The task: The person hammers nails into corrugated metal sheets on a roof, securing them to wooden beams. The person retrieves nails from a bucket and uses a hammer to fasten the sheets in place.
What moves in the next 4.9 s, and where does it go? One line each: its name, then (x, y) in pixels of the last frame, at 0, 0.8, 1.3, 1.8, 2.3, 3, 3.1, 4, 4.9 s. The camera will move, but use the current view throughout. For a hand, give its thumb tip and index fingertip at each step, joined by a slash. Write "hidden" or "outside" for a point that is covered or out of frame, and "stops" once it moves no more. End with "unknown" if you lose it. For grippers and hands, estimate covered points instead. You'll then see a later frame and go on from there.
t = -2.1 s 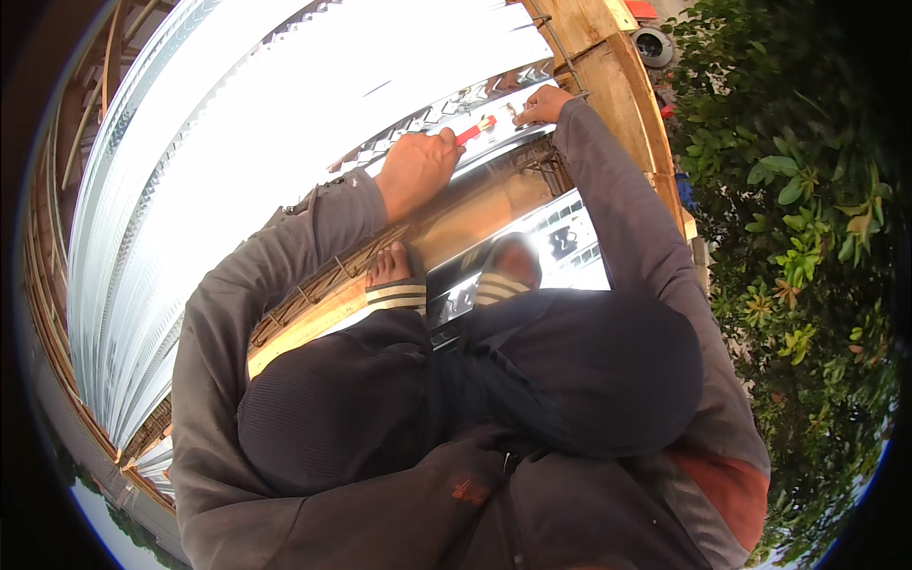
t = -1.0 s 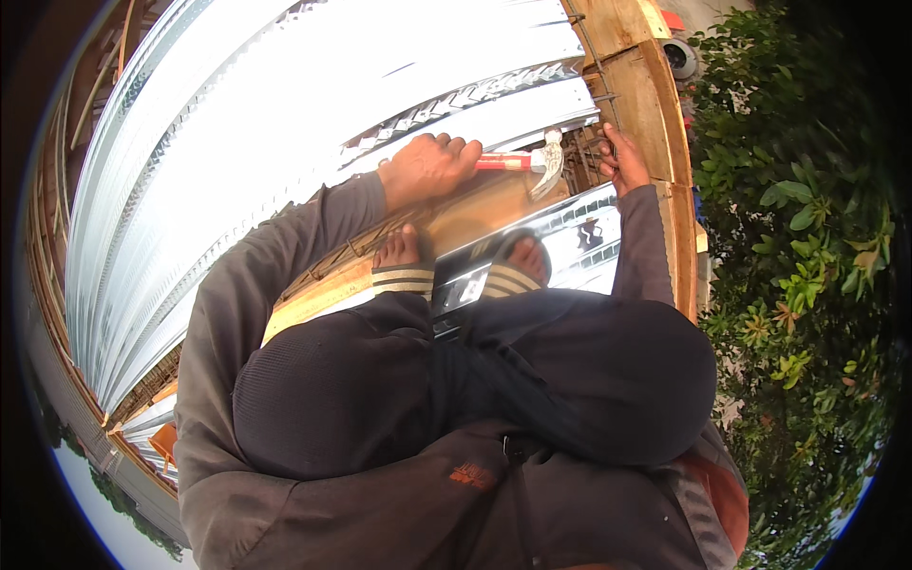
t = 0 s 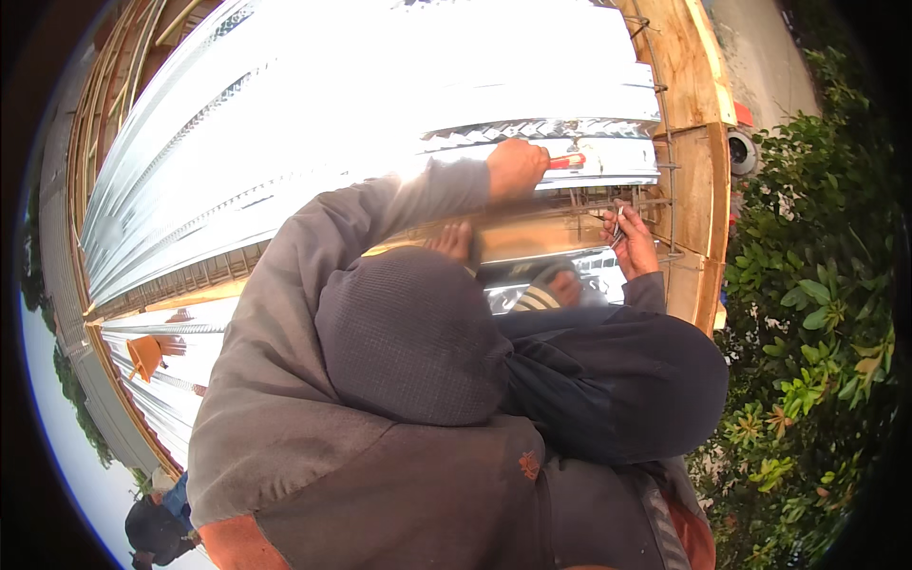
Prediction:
red-handled claw hammer: (560, 162) (481, 150) (488, 91) (564, 87) (563, 14) (532, 10) (539, 10) (556, 30) (575, 7)
left hand: (535, 171)/(530, 162) (500, 189)/(500, 200) (511, 112)/(509, 120) (579, 95)/(574, 103) (562, 23)/(550, 25) (523, 26)/(517, 26) (525, 22)/(519, 23) (567, 47)/(558, 43) (583, 20)/(569, 28)
right hand: (620, 213)/(616, 200) (505, 178)/(504, 152) (537, 169)/(538, 151) (600, 107)/(600, 97) (670, 128)/(665, 120) (621, 5)/(622, 7) (614, 21)/(617, 21) (581, 29)/(575, 25) (580, 24)/(581, 22)

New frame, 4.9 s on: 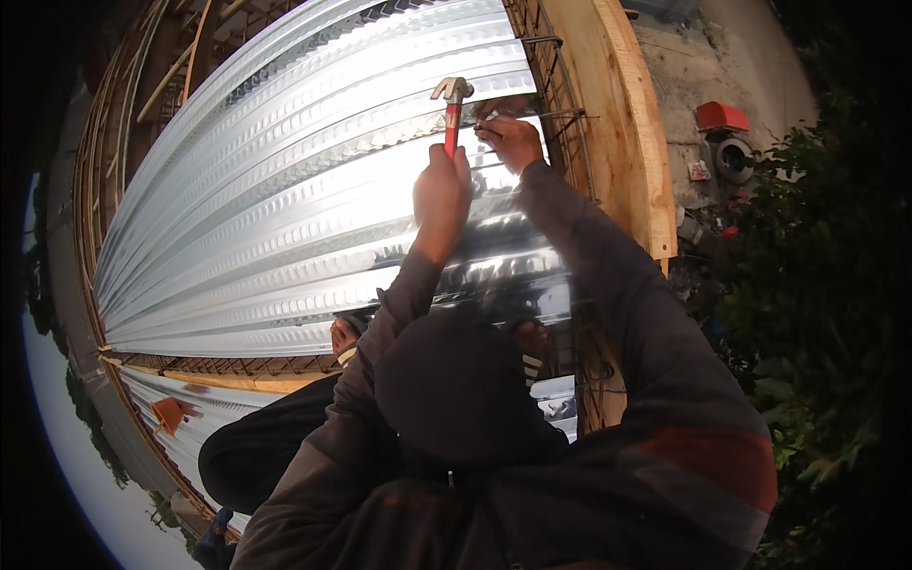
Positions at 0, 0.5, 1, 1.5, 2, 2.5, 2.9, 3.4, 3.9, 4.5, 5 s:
red-handled claw hammer: (452, 135) (459, 141) (439, 143) (442, 126) (459, 138) (449, 138) (446, 132) (462, 146) (459, 146) (461, 156) (462, 153)
left hand: (461, 152)/(449, 165) (465, 162)/(448, 168) (456, 157)/(442, 169) (456, 137)/(444, 151) (463, 155)/(449, 164) (457, 155)/(441, 163) (457, 147)/(441, 157) (469, 166)/(452, 172) (464, 167)/(449, 172) (468, 174)/(455, 183) (468, 166)/(456, 176)

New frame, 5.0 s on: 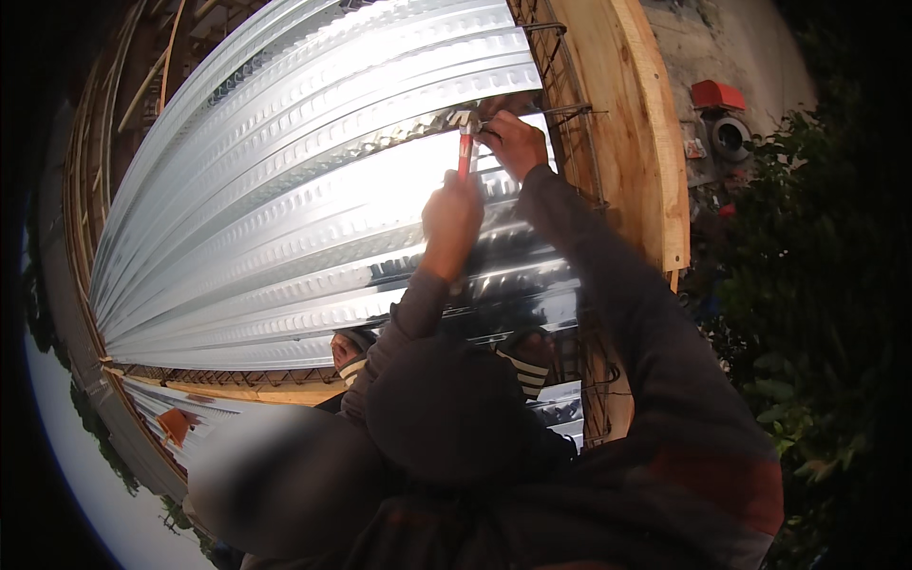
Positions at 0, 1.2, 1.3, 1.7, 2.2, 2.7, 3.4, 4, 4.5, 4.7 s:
red-handled claw hammer: (465, 158) (458, 159) (439, 143) (444, 171) (433, 133) (443, 148) (453, 160) (427, 162) (422, 103) (405, 97)
left hand: (472, 173)/(459, 183) (464, 188)/(453, 192) (460, 180)/(455, 191) (465, 189)/(456, 198) (459, 167)/(451, 181) (448, 174)/(437, 181) (471, 196)/(469, 203) (457, 182)/(457, 197) (452, 100)/(457, 117) (435, 101)/(437, 127)
right hand: (480, 135)/(487, 131) (528, 175)/(536, 173) (538, 176)/(545, 173) (538, 170)/(542, 166) (552, 166)/(558, 157) (565, 166)/(564, 156) (509, 202)/(516, 151) (469, 197)/(471, 152) (483, 2)/outside outside

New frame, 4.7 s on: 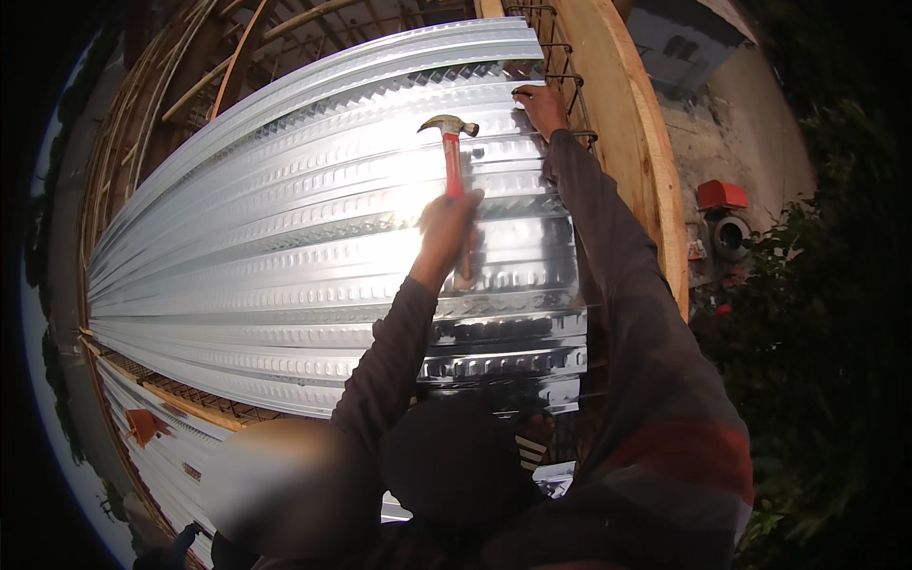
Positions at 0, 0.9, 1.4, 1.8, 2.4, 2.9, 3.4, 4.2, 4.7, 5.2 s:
red-handled claw hammer: (453, 180) (495, 100) (489, 86) (497, 104) (494, 98) (486, 83) (485, 79) (492, 76) (498, 98) (489, 97)
left hand: (479, 189)/(475, 213) (504, 117)/(488, 134) (501, 106)/(487, 125) (503, 121)/(492, 138) (498, 118)/(483, 126) (495, 104)/(483, 121) (494, 99)/(480, 116) (502, 93)/(487, 108) (500, 119)/(487, 129) (490, 121)/(478, 130)

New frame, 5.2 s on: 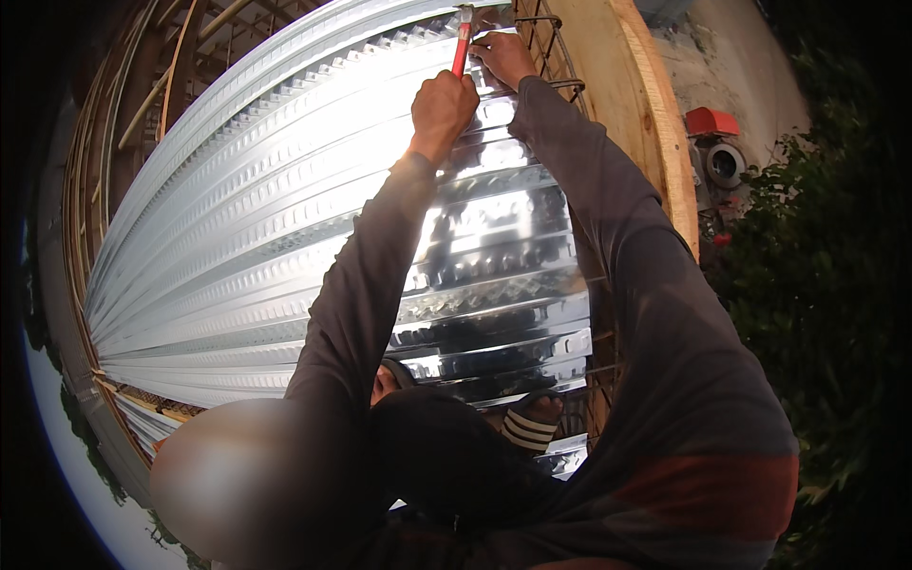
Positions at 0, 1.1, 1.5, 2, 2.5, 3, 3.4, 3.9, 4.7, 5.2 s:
red-handled claw hammer: (460, 56) (455, 56) (456, 23) (456, 48) (458, 34) (459, 46) (457, 67) (463, 60) (457, 47) (476, 31)
left hand: (464, 83)/(451, 95) (462, 78)/(444, 93) (470, 43)/(457, 65) (469, 69)/(456, 88) (469, 58)/(460, 78) (462, 50)/(448, 67) (464, 90)/(454, 109) (473, 81)/(457, 97) (467, 65)/(449, 82) outside
right hand: (470, 49)/(478, 53) (474, 48)/(478, 44) (481, 50)/(486, 51) (477, 55)/(481, 54) (487, 58)/(490, 58) (483, 39)/(487, 39) (482, 55)/(483, 56) (477, 56)/(488, 55) (686, 191)/(692, 183) (689, 198)/(695, 190)

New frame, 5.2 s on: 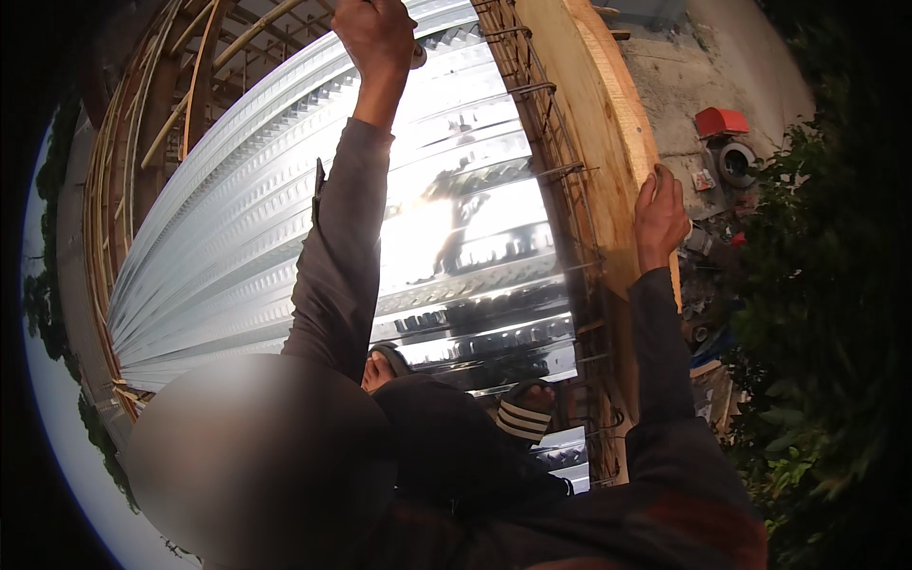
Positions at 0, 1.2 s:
left hand: outside/(402, 10) (294, 458)/(288, 438)
right hand: (653, 175)/(659, 166) (576, 183)/(580, 191)

